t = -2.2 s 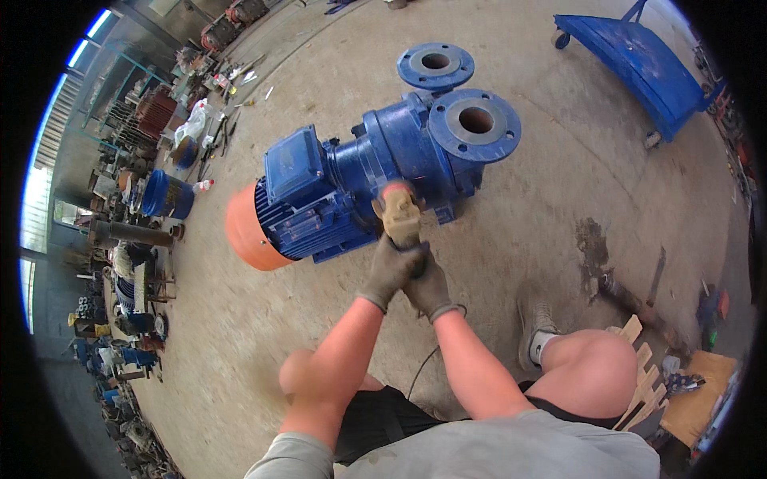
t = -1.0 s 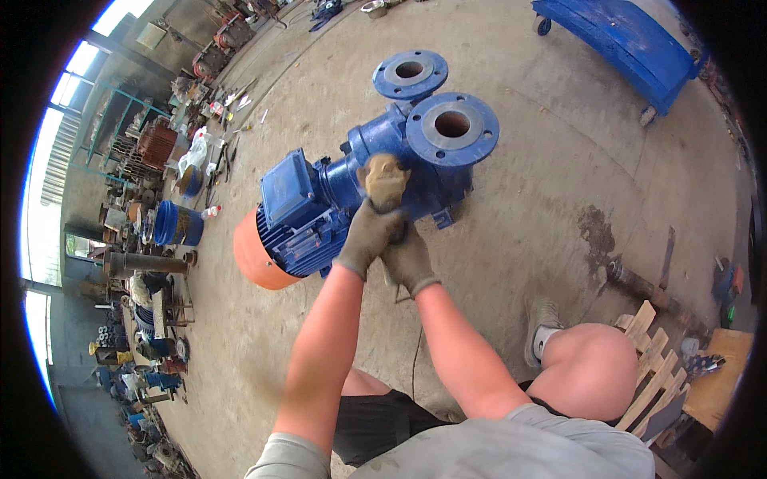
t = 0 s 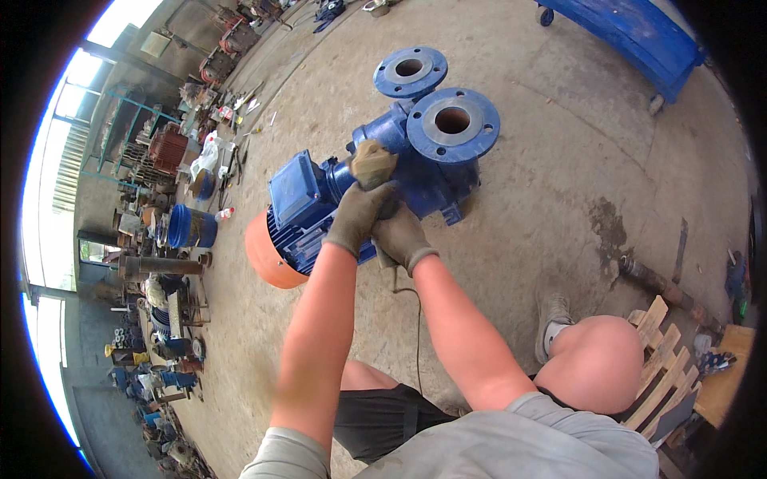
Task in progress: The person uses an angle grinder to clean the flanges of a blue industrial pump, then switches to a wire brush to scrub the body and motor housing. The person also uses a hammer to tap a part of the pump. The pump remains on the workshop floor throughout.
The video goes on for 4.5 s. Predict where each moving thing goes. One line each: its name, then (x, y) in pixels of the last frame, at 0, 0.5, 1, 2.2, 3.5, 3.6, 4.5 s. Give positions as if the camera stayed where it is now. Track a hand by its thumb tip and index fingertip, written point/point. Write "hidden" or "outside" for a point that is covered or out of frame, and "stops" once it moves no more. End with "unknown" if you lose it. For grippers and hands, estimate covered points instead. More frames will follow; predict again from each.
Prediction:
angle grinder: (375, 177) (400, 218) (408, 204) (412, 241) (409, 224) (417, 221) (411, 229)
left hand: (395, 184)/(392, 178) (414, 238)/(398, 215) (419, 230)/(400, 212) (418, 262)/(399, 245) (424, 247)/(402, 231) (426, 247)/(405, 229) (433, 245)/(403, 239)
right hand: (366, 215)/(382, 204) (380, 259)/(389, 238) (381, 250)/(389, 232) (396, 260)/(383, 253) (396, 251)/(390, 239) (404, 250)/(395, 240) (407, 261)/(402, 250)

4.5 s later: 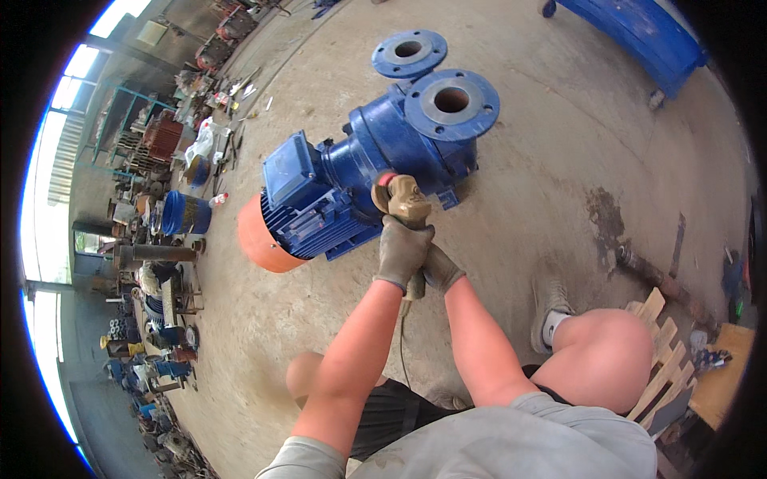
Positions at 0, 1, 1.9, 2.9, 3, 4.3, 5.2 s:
angle grinder: (407, 212) (434, 231) (434, 230) (347, 307) (346, 307) (258, 458) (369, 437)
left hand: (430, 228)/(399, 222) (432, 252)/(409, 231) (430, 252)/(422, 245) (323, 288)/(322, 285) (322, 288)/(321, 285) (273, 447)/(268, 458) (389, 430)/(376, 441)
right hand: (403, 244)/(398, 234) (413, 249)/(396, 245) (413, 252)/(396, 249) (359, 333)/(345, 317) (359, 332)/(345, 315) (441, 103)/(443, 64) (460, 80)/(453, 48)

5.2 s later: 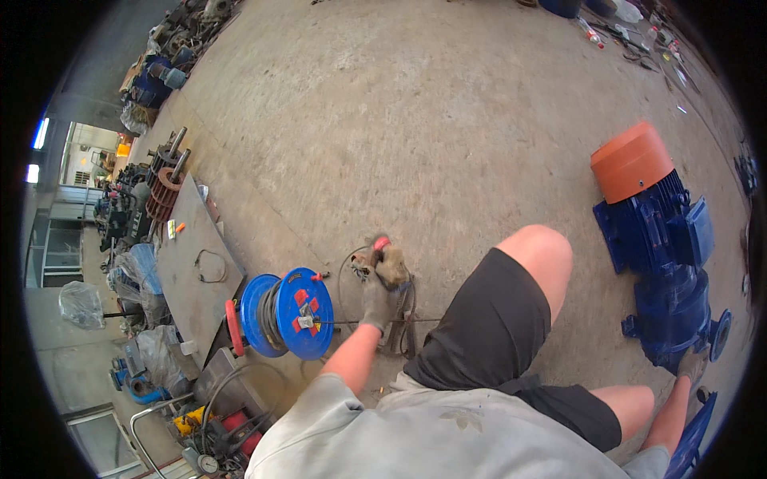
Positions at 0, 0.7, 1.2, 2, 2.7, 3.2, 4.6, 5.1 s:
angle grinder: (388, 266) (333, 232) hidden hidden (344, 262) stops
left hand: (401, 284)/(378, 269) (343, 228)/(330, 227) (541, 161)/(529, 134) (721, 306)/(717, 284) (722, 292)/(714, 283) (707, 305)/(699, 294) (735, 186)/(728, 193) (707, 134)/(696, 130)
right hand: (694, 344)/(711, 343) (685, 367)/(705, 365) (685, 347)/(702, 344) (683, 367)/(669, 367) (618, 391)/(606, 381) (645, 439)/(629, 445) unknown

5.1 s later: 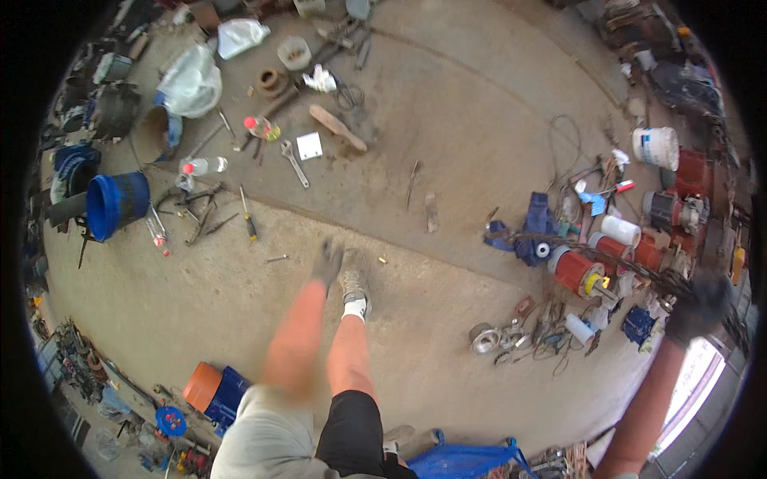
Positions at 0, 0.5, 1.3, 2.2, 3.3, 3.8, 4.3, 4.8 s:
wooden-handled wire brush: (338, 128) (341, 136) outside outside hidden hidden hidden hidden
hanging hoist chain with hook: (653, 275) (683, 282) (661, 240) hidden hidden hidden hidden hidden
left hand: (341, 248)/(327, 238) (374, 153)/(365, 160) outside/(330, 463) outside outside outside outside outside
right hand: (714, 281)/(720, 272) (744, 301)/(740, 289) (523, 235)/(517, 231) outside outside outside outside outside

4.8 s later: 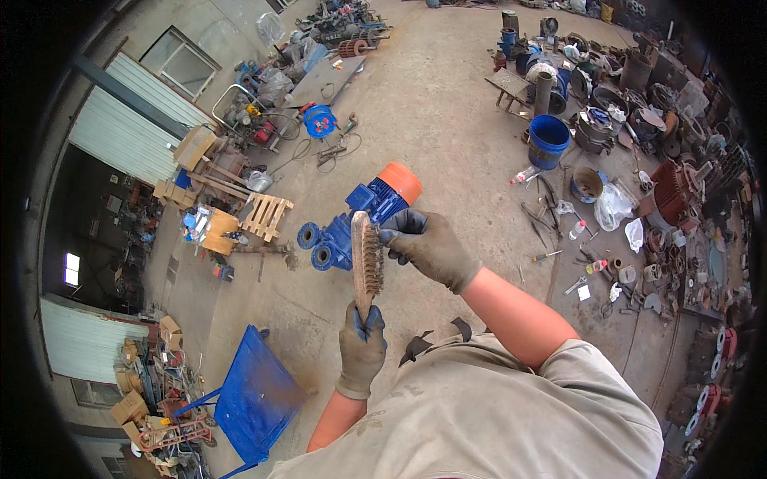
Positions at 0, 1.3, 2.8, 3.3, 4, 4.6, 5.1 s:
wooden-handled wire brush: (364, 266) (348, 265) (320, 273) (311, 279) (316, 281) (300, 282) (277, 312)
left hand: (378, 313)/(371, 299) (367, 309)/(367, 308) (342, 315)/(343, 311) (335, 318)/(334, 308) (336, 317)/(340, 307) (325, 314)/(325, 302) (305, 334)/(303, 325)
right hand: (384, 236)/(382, 235) (388, 246)/(396, 240) (341, 246)/(343, 250) (338, 226)/(344, 236) (342, 259)/(344, 265) (347, 265)/(353, 268) (356, 253)/(355, 257)

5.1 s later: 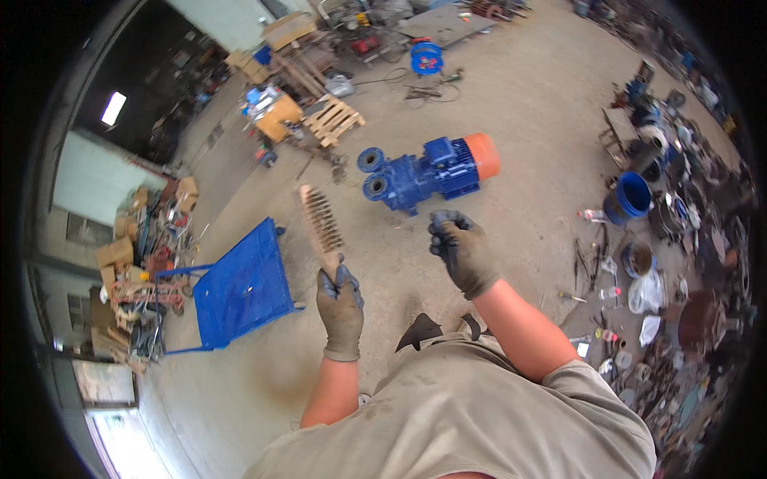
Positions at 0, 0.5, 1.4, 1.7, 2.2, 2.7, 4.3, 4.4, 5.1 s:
wooden-handled wire brush: (324, 234) (316, 265) (259, 366) (264, 366) (271, 372) (275, 380) (282, 386) stops
left hand: (344, 269)/(345, 258) (339, 309)/(332, 291) (292, 389)/(289, 386) (298, 392)/(294, 388) (303, 398)/(298, 385) (303, 403)/(302, 392) (303, 413)/(310, 399) (304, 414)/(311, 399) (299, 408)/(309, 396)
right hand: (438, 214)/(434, 218) (332, 271)/(334, 255) (265, 337)/(268, 338) (258, 368)/(269, 363) (251, 333)/(257, 332) (263, 340)/(264, 342) (260, 369)/(244, 367) (263, 374)/(247, 375) (269, 378)/(255, 380)

